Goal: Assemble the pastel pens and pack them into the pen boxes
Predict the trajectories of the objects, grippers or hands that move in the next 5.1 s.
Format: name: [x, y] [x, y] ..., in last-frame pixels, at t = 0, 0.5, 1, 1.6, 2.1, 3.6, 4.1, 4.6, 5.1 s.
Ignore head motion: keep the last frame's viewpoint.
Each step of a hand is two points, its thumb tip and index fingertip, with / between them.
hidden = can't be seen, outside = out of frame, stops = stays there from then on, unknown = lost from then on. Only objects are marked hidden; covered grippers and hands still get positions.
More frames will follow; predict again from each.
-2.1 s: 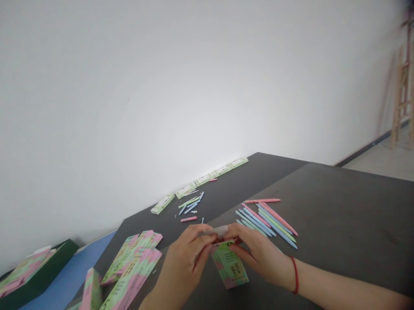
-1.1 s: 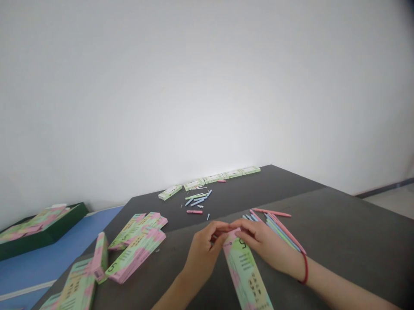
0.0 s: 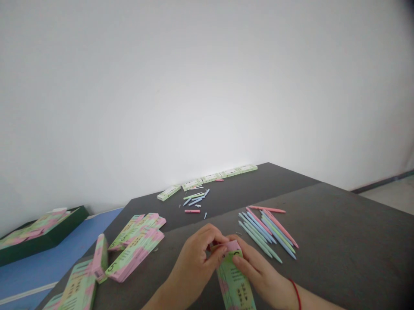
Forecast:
green and pink pen box: [234, 279] [235, 289] [234, 285] [232, 280] [180, 253] hidden hidden hidden hidden
green and pink pen box: [100, 257] [100, 257] [100, 257] [100, 257] [100, 257] [180, 254] [215, 283] [212, 285] [212, 285]
bunch of blue pens: [264, 227] [264, 227] [264, 227] [264, 227] [264, 227] [253, 220] [246, 227] [239, 217] [222, 252]
left hand: [226, 248]/[229, 250] [231, 255]/[228, 266] [227, 256]/[233, 255] [223, 265]/[231, 244] [176, 242]/[182, 240] [183, 252]/[184, 235] [213, 272]/[219, 255] [239, 241]/[240, 234] [224, 229]/[226, 233]
right hand: [231, 258]/[222, 253] [224, 279]/[223, 266] [226, 287]/[218, 278] [229, 306]/[222, 299] [219, 289]/[218, 290] [260, 226]/[259, 220] [255, 234]/[260, 234] [245, 232]/[249, 237] [270, 221]/[275, 223]

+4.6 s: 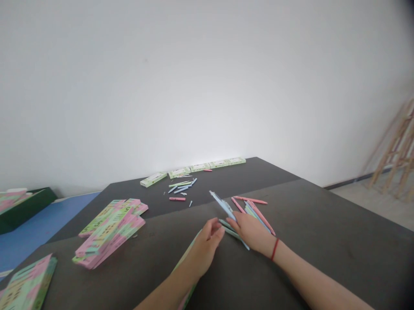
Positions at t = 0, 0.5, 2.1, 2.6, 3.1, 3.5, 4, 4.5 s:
green and pink pen box: [186, 271] [186, 271] [186, 271] [186, 271] [186, 271] [186, 271] [206, 234] [214, 242]
bunch of blue pens: [224, 207] [203, 240] [216, 224] [212, 232] [216, 239] [221, 232] [231, 221] [231, 224]
left hand: [222, 229]/[223, 223] [208, 217]/[210, 221] [212, 227]/[214, 224] [212, 236]/[208, 220] [213, 226]/[214, 216] [212, 235]/[209, 214] [196, 248]/[190, 222] [217, 255]/[215, 230]
right hand: [228, 221]/[231, 225] [252, 211]/[256, 213] [228, 222]/[226, 225] [209, 257]/[199, 233] [201, 260]/[200, 244] [206, 245]/[206, 239] [215, 220]/[215, 218] [217, 232]/[213, 221]

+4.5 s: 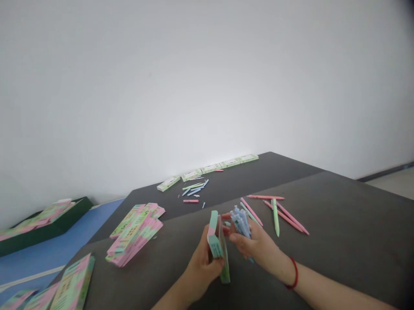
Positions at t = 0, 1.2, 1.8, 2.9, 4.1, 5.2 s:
green and pink pen box: [219, 245] [221, 244] [227, 255] [227, 259] [222, 254] [218, 249]
bunch of blue pens: [241, 226] [242, 227] [252, 198] [220, 204] [217, 205] [219, 227]
left hand: [229, 258]/[227, 232] [212, 233]/[220, 222] [216, 240]/[223, 225] [216, 237]/[221, 219] [212, 229]/[218, 215] [211, 234]/[215, 232]
right hand: [227, 234]/[224, 223] [225, 234]/[230, 231] [235, 190]/[236, 191] [206, 208]/[204, 195] [202, 206]/[196, 201] [224, 221]/[211, 219]

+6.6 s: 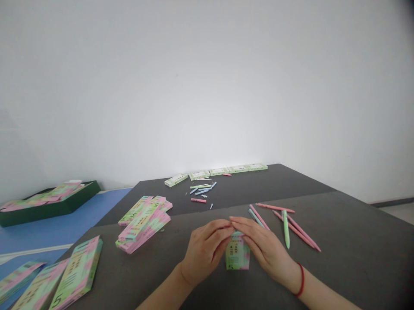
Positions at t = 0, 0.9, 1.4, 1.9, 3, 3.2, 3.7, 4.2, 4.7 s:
green and pink pen box: [237, 250] [205, 245] [194, 207] stops
green and pink pen box: [78, 273] [65, 281] [142, 274] [219, 268] [234, 246] [239, 267] [216, 234] [222, 233] [217, 242]
bunch of mint green pens: [268, 244] [268, 244] [268, 244] [268, 244] [259, 218] [248, 216] [254, 206] [255, 183] [220, 202]
left hand: [225, 240]/[234, 234] [90, 283]/[79, 279] unknown
right hand: [243, 239]/[229, 225] [204, 219]/[202, 222] [230, 246]/[225, 238] [266, 226]/[268, 227] [260, 221]/[261, 222] [253, 226]/[255, 223] [250, 213]/[246, 211] [244, 188]/[242, 184] [218, 194]/[221, 192]

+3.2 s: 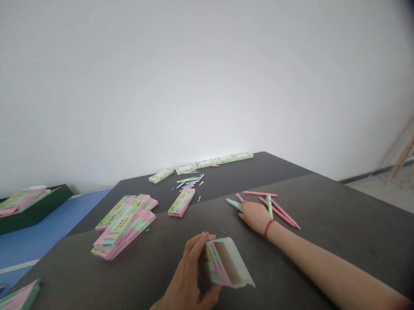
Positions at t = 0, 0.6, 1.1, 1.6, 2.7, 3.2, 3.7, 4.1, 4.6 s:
green and pink pen box: [223, 263] [199, 230] [205, 229] [199, 239] [200, 231] [207, 242] [215, 253] [213, 251] [205, 246]
bunch of mint green pens: [235, 205] [237, 197] [237, 174] [214, 192] hidden hidden hidden hidden hidden
lime green pen: [270, 206] [270, 206] [270, 206] [270, 206] [270, 206] [268, 211] [246, 204] [232, 209] [214, 216]
left hand: [209, 278]/[208, 239] [198, 245]/[186, 218] [209, 244]/[196, 217] [212, 249]/[200, 219] [206, 241]/[191, 218] unknown
right hand: [241, 214]/[243, 210] [237, 202]/[234, 200] [227, 179]/[226, 174] [201, 187]/[205, 185] [210, 201]/[199, 200] [265, 213]/[269, 214] [234, 218]/[233, 221] [223, 227]/[221, 231] [211, 217]/[208, 214]

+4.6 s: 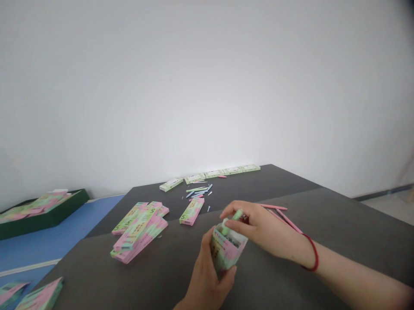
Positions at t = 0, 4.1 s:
green and pink pen box: [227, 247] [219, 250]
right hand: [227, 224]/[224, 221] [217, 238]/[212, 240]

